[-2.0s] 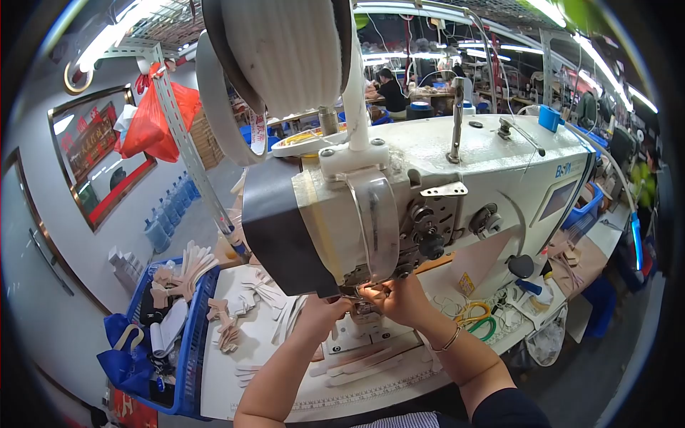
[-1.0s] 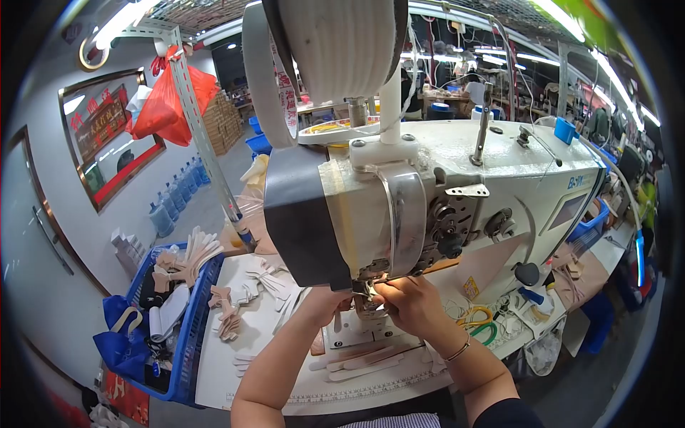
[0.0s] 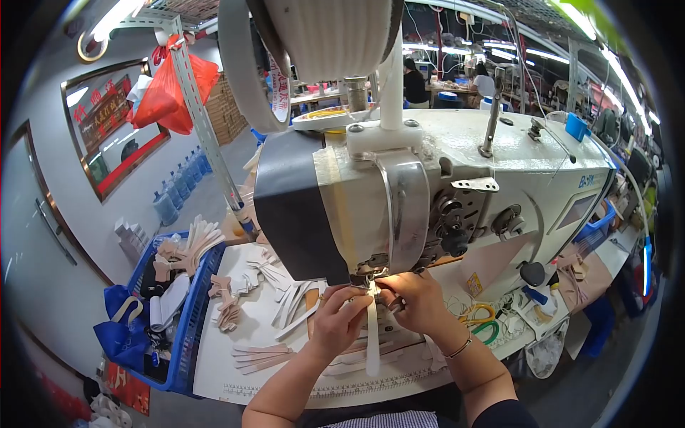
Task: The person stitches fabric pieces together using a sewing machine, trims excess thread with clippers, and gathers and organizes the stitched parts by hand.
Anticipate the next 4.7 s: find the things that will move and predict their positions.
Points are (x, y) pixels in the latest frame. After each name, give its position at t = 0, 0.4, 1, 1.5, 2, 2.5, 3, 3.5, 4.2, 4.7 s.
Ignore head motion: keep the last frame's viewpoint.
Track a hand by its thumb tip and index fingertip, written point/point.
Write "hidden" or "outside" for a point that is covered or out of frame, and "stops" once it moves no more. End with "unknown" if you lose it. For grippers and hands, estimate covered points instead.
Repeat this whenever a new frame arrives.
metal thread clippers: (396, 304) (394, 303) hidden hidden hidden hidden hidden hidden hidden (395, 348)
white Y-shaped fabric piece: (374, 287) (373, 284) (372, 286) (373, 286) (371, 284) (373, 293) (375, 288) (377, 286) (384, 288) (386, 327)
narrow pink and white fabric strap: (372, 337) (374, 338) (351, 317) (354, 323) (340, 318) (352, 297) (355, 295) (356, 289) (355, 289) (353, 344)
left hand: (364, 306)/(371, 298) (366, 307)/(371, 298) (358, 302)/(340, 291) (343, 280)/(348, 269) (361, 266)/(363, 248) (362, 303)/(360, 291) (364, 299)/(360, 292) (353, 295)/(361, 294) (354, 295)/(359, 294) (350, 350)/(355, 352)
right hand: (385, 292)/(381, 281) (386, 290)/(382, 281) (396, 302)/(383, 286) (395, 297)/(381, 282) (394, 303)/(380, 286) (399, 308)/(387, 293) (400, 302)/(386, 284) (396, 310)/(382, 302) (430, 290)/(432, 278) (382, 356)/(380, 342)

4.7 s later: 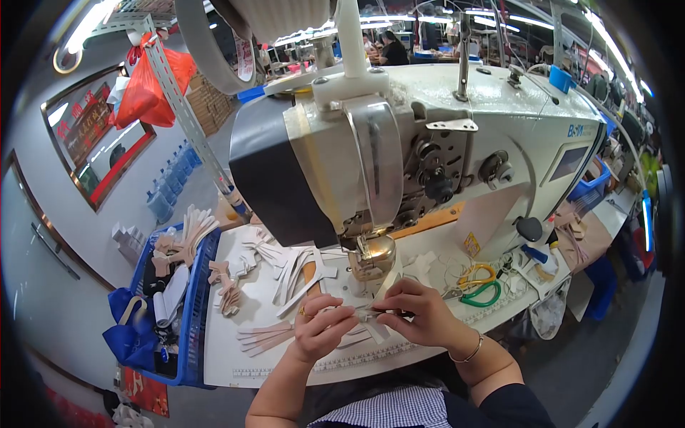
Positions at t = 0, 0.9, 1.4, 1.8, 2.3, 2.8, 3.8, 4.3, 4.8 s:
metal thread clippers: (394, 311) (391, 326) (365, 333) (366, 332) (402, 339) (391, 341) (456, 287) (466, 282) (439, 294)
white Y-shaped fabric piece: (383, 291) (364, 341) (345, 324) (345, 324) (366, 327) (366, 331) (315, 278) (305, 292) (305, 292)
narrow pink and white fabric strap: (351, 311) (341, 331) (338, 374) (341, 372) (341, 347) (348, 350) hidden hidden hidden
white Y-shaped fabric piece: (429, 296) (429, 296) (429, 296) (429, 296) (429, 296) (429, 296) (429, 296) (465, 268) (431, 280)
narrow pink and white fabric strap: hidden hidden hidden hidden hidden hidden (363, 316) (372, 318) (383, 316)
left hand: (349, 318)/(355, 319) (340, 331)/(342, 328) (340, 342)/(342, 330) (343, 342)/(345, 332) (339, 355)/(353, 354) (343, 361)/(357, 357) (316, 290)/(317, 280) (388, 334)/(387, 328) (382, 326)/(381, 320)
right hand: (382, 321)/(378, 307) (376, 335)/(377, 325) (365, 340)/(366, 327) (362, 336)/(364, 324) (389, 348)/(387, 334) (375, 350)/(374, 340) (446, 290)/(451, 286) (447, 282)/(455, 287) (424, 300)/(422, 306)

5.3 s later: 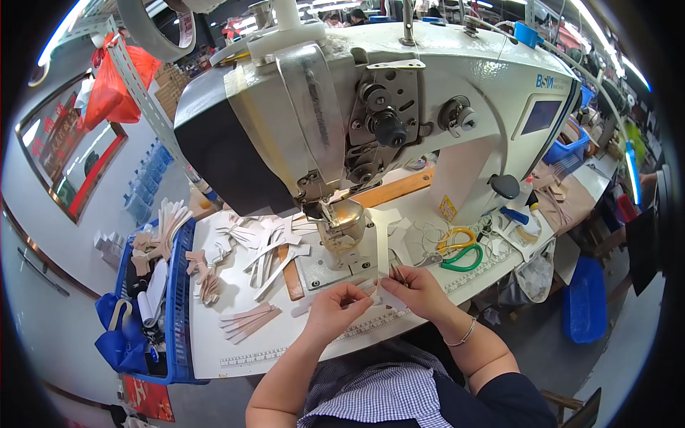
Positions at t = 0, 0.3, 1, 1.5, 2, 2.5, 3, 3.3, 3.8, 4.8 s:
metal thread clippers: (397, 276) (394, 279) (395, 212) (363, 205) (364, 212) (365, 218) (365, 225) (361, 222) (364, 228) hidden
white Y-shaped fabric piece: (383, 248) (378, 247) (341, 220) (332, 207) (320, 205) (318, 203) (323, 201) (320, 201) (320, 207) (362, 231)
narrow pink and white fabric strap: (362, 289) (359, 292) (332, 251) (315, 256) (317, 258) (311, 253) (341, 274) (348, 275) (344, 257) (320, 232)
left hand: (368, 304)/(364, 300) (367, 302)/(362, 302) (339, 252)/(336, 256) (317, 227)/(320, 219) (317, 226)/(321, 217) (318, 212)/(322, 207) (320, 245)/(321, 233) (332, 244)/(338, 234) (309, 219)/(304, 204) (317, 229)/(315, 221)
right hand: (382, 283)/(378, 287) (377, 288)/(372, 288) (370, 221)/(369, 213) (342, 214)/(348, 200) (347, 231)/(338, 213) (344, 230)/(336, 216) (353, 224)/(345, 213) (350, 220)/(345, 212) (348, 222)/(343, 208) (420, 209)/(406, 197)

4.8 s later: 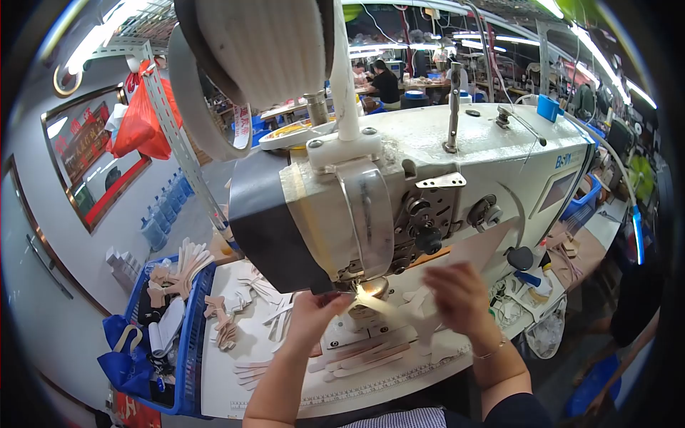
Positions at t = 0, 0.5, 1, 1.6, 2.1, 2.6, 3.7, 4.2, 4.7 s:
metal thread clippers: hidden hidden hidden hidden (413, 335) hidden hidden (430, 301) (399, 344)
white Y-shaped fabric piece: (390, 310) (394, 303) (393, 299) (391, 292) (393, 289) (366, 286) (363, 288) (372, 290) (369, 310)
narrow pink and white fabric strap: (345, 299) (350, 309) (354, 308) (355, 307) (354, 305) (345, 291) (345, 294) (348, 294) (348, 345)
left hand: (344, 298)/(341, 289) (347, 294)/(350, 294) (352, 296)/(348, 290) (356, 299)/(347, 297) (346, 295)/(340, 288) (339, 300)/(341, 295) (341, 299)/(347, 298) (344, 302)/(349, 299) (348, 351)/(355, 347)
right hand: (441, 287)/(430, 278) (597, 152)/(589, 159) (593, 163)/(586, 160) (491, 284)/(493, 281) (406, 318)/(400, 310) (361, 288)/(363, 283) (387, 309)/(371, 295) (423, 304)/(428, 290) (394, 348)/(392, 333)

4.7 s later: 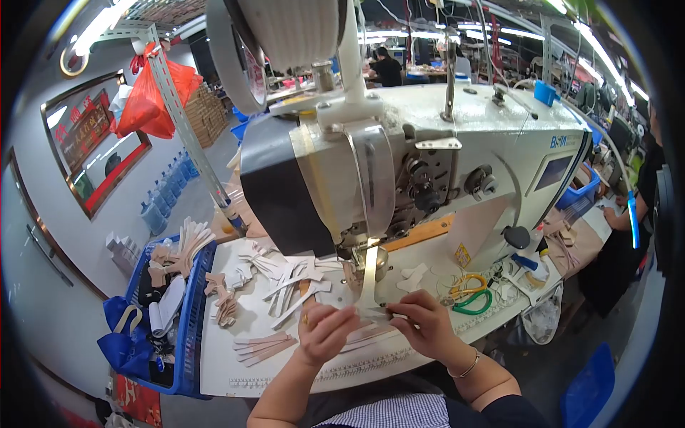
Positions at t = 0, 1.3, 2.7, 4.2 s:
metal thread clippers: (398, 315) (390, 352) (367, 346) (382, 340)
white Y-shaped fabric piece: (369, 280) (370, 328) (348, 341) (362, 350)
narrow pink and white fabric strap: (348, 315) (340, 356) (337, 403) (346, 400)
left hand: (348, 322)/(355, 316) (345, 363)/(351, 364) (337, 363)/(341, 352) (348, 364)/(350, 345)
right hand: (393, 319)/(391, 303) (379, 360)/(382, 349) (360, 356)/(365, 343) (374, 348)/(376, 337)

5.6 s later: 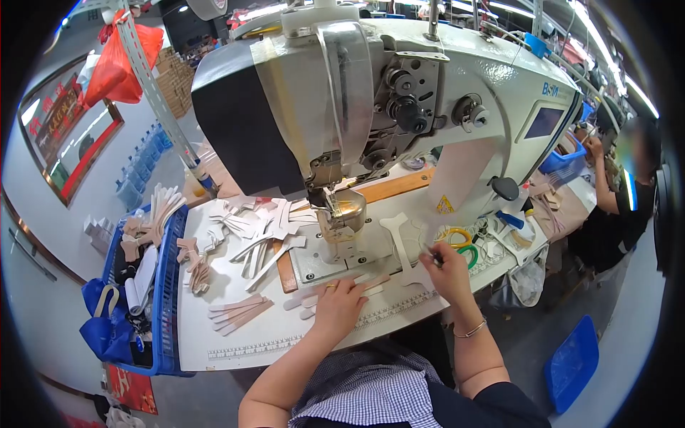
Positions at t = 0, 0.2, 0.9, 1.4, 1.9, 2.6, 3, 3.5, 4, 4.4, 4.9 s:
metal thread clippers: (433, 255) (438, 258) (422, 267) (424, 265) (406, 273) (401, 283) (403, 193) (372, 198) (372, 201) stops
white Y-shaped fabric piece: (422, 246) (432, 237) (413, 250) (422, 251) (404, 254) (396, 252) (344, 209) (343, 204) (336, 200) (333, 202) (339, 204)
narrow pink and white fabric strap: (362, 287) (362, 287) (362, 287) (355, 285) (369, 290) (368, 294) (325, 226) (307, 244) (306, 245) (303, 241) (340, 263)
left hand: (363, 299)/(363, 289) (367, 299)/(367, 289) (367, 290)/(366, 285) (357, 285)/(359, 281) (370, 308)/(365, 307) (369, 309)/(365, 308) (329, 227)/(327, 227) (321, 215)/(322, 213) (322, 213)/(323, 206) (322, 205)/(324, 201) (325, 236)/(324, 226)
right hand: (420, 261)/(430, 259) (424, 260)/(422, 259) (409, 276)/(402, 272) (411, 274)/(400, 273) (394, 284)/(380, 283) (380, 308)/(376, 286) (377, 196)/(376, 184) (355, 209)/(352, 190) (351, 222)/(340, 202) (347, 219)/(339, 204) (356, 205)/(352, 203)

